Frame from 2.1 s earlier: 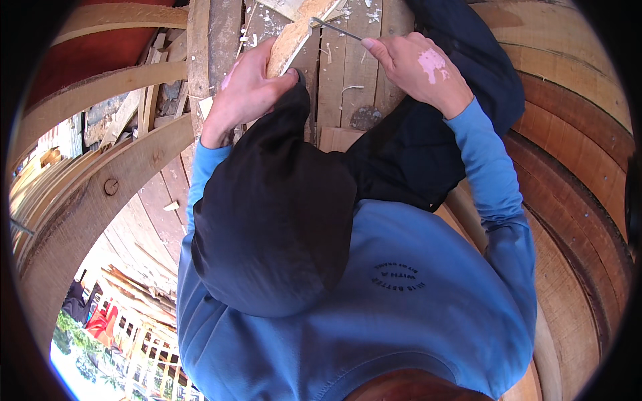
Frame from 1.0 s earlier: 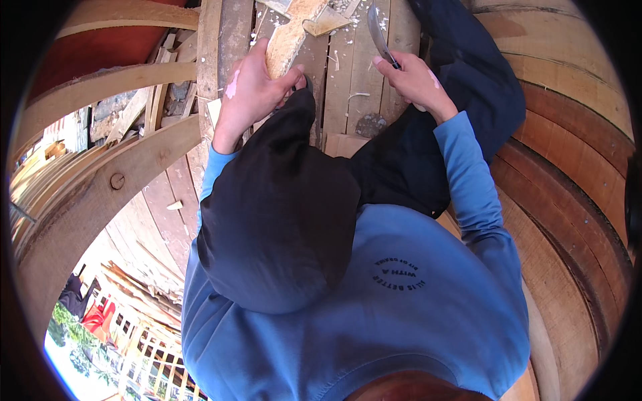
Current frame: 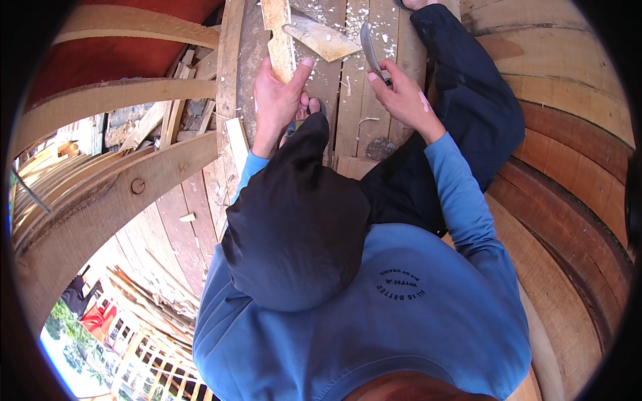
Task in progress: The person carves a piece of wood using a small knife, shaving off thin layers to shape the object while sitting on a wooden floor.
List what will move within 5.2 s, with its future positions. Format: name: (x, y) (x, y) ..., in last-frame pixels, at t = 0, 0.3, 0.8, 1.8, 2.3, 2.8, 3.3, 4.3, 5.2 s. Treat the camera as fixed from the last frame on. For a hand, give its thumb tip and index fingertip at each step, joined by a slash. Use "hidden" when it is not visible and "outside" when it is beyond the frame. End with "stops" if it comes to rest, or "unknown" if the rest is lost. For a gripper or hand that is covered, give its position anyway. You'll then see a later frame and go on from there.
pointed notched wooden piece: (279, 34) (288, 31) (302, 29) (301, 36) (294, 37) (291, 40) (281, 34) (292, 36) (308, 46)
small carving knife: (375, 65) (369, 58) (364, 58) (357, 65) (364, 63) (373, 63) (376, 64) (368, 64) (330, 62)
left hand: (309, 61)/(298, 63) (305, 59)/(307, 63) (294, 57)/(307, 64) (317, 72)/(293, 69) (315, 70)/(294, 69) (317, 67)/(303, 63) (309, 57)/(300, 54) (313, 78)/(308, 75) (324, 76)/(314, 69)
right hand: (370, 77)/(373, 74) (369, 73)/(372, 70) (370, 73)/(364, 47) (373, 85)/(352, 54) (375, 84)/(360, 54) (376, 81)/(367, 52) (381, 82)/(372, 55) (375, 83)/(362, 54) (367, 85)/(337, 61)

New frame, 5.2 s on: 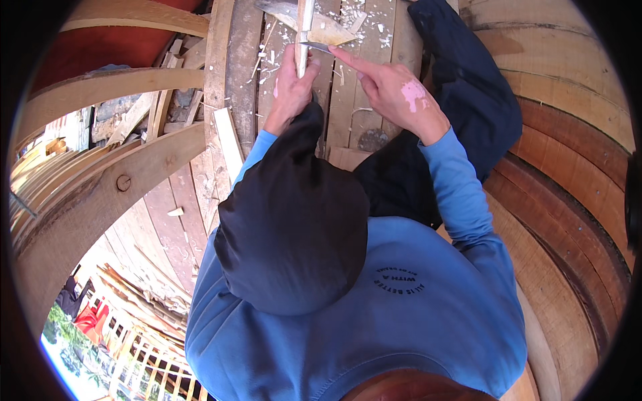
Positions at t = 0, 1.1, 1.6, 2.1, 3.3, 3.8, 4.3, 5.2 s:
pointed notched wooden piece: (303, 33) (302, 34) (302, 35) (305, 36) outside outside outside outside
small carving knife: (327, 49) (352, 57) (332, 51) (357, 62) (390, 53) (361, 48) (360, 37) (374, 43)
left hand: (318, 64)/(308, 57) (311, 71)/(303, 58) (310, 73)/(306, 67) (316, 59)/(303, 59) outside outside outside outside
right hand: (364, 75)/(334, 49) (370, 75)/(347, 50) (364, 75)/(339, 53) (373, 77)/(353, 54) (391, 71)/(388, 44) (340, 63)/(361, 14) (341, 59)/(353, 6) (349, 73)/(367, 8)

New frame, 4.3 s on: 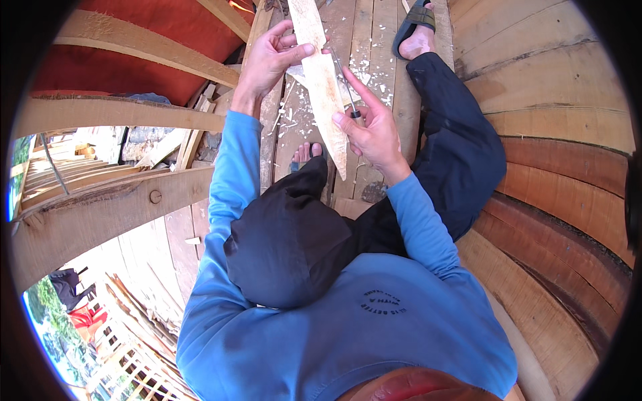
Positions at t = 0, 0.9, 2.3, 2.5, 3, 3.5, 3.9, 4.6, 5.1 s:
pointed notched wooden piece: (315, 53) (294, 56) (302, 66) (299, 61) (299, 58) (303, 56) (323, 47) (327, 69) (329, 69)
small carving knife: (351, 100) (357, 105) (354, 111) (359, 107) (359, 105) (355, 111) (367, 96) (368, 106) (367, 108)
left hand: (313, 48)/(314, 25) (279, 63)/(312, 21) (285, 71)/(320, 37) (281, 67)/(316, 32) (287, 65)/(310, 35) (287, 65)/(313, 35) (289, 31)/(306, 30) (301, 21)/(306, 25) (315, 41)/(315, 39)
right hand: (335, 119)/(346, 73) (337, 130)/(353, 75) (334, 132)/(354, 82) (337, 127)/(359, 77) (340, 127)/(359, 77) (333, 130)/(353, 82) (346, 118)/(366, 71) (355, 127)/(368, 86) (355, 132)/(367, 89)

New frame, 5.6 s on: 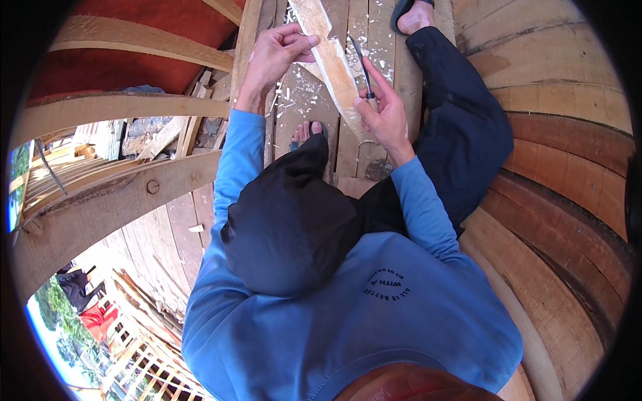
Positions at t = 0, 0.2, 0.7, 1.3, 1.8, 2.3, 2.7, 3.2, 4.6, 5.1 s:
pointed notched wooden piece: (323, 40) (316, 37) (294, 55) (246, 29) (260, 42) (278, 51) (281, 51) (292, 59) (300, 66) (302, 64)
small carving knife: (366, 80) (364, 77) (353, 88) (403, 81) (400, 88) (391, 87) (388, 87) (374, 80) (348, 81) (354, 80)
left hand: (314, 39)/(313, 30) (284, 20)/(293, 20) outside outside outside outside outside outside outside outside
right hand: (355, 104)/(365, 62) (354, 99)/(363, 56) (351, 104)/(356, 68) (393, 92)/(405, 65) (390, 96)/(402, 68) (381, 95)/(391, 71) (379, 96)/(388, 72) (359, 92)/(377, 56) (324, 109)/(349, 51) (327, 107)/(355, 50)

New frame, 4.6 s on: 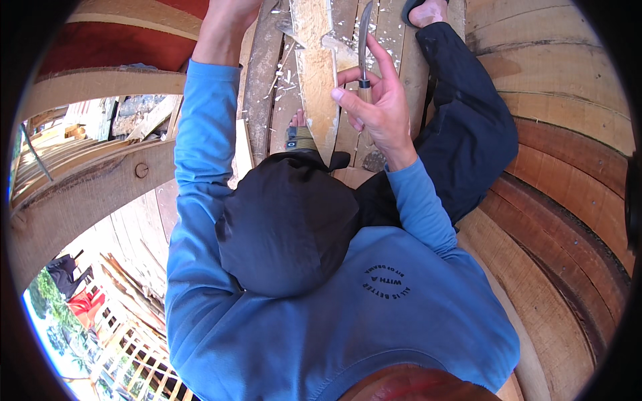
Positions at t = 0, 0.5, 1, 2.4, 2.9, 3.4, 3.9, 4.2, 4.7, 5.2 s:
pointed notched wooden piece: (314, 46) (316, 45) (318, 46) (318, 47) (318, 51) (330, 62) stops
small carving knife: (362, 68) (369, 67) (369, 67) (368, 68) (366, 70) (369, 77) stops
right hand: (335, 94)/(365, 37) (338, 92)/(372, 37) (341, 92)/(372, 39) (342, 92)/(371, 41) (342, 93)/(370, 45) (348, 94)/(372, 57) stops

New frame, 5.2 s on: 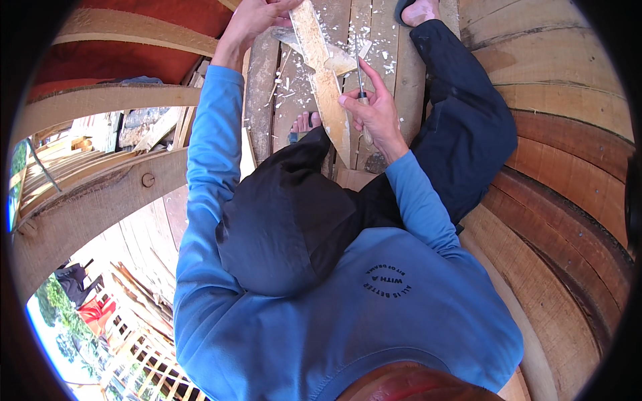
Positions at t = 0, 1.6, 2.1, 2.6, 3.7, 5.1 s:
pointed notched wooden piece: (320, 69) (310, 86) (308, 77) (316, 88) (321, 90) (326, 84)
small carving knife: (360, 83) (354, 47) (333, 101) (336, 109) (334, 104) (334, 90)
left hand: outside (289, 102)/(292, 116) (315, 97)/(315, 100) (316, 103)/(322, 109) (315, 105)/(321, 118) (315, 104)/(323, 113)
right hand: (340, 101)/(360, 63) (354, 54)/(346, 27) (342, 115)/(333, 95) (345, 122)/(336, 104) (349, 121)/(338, 103) (347, 111)/(336, 92)

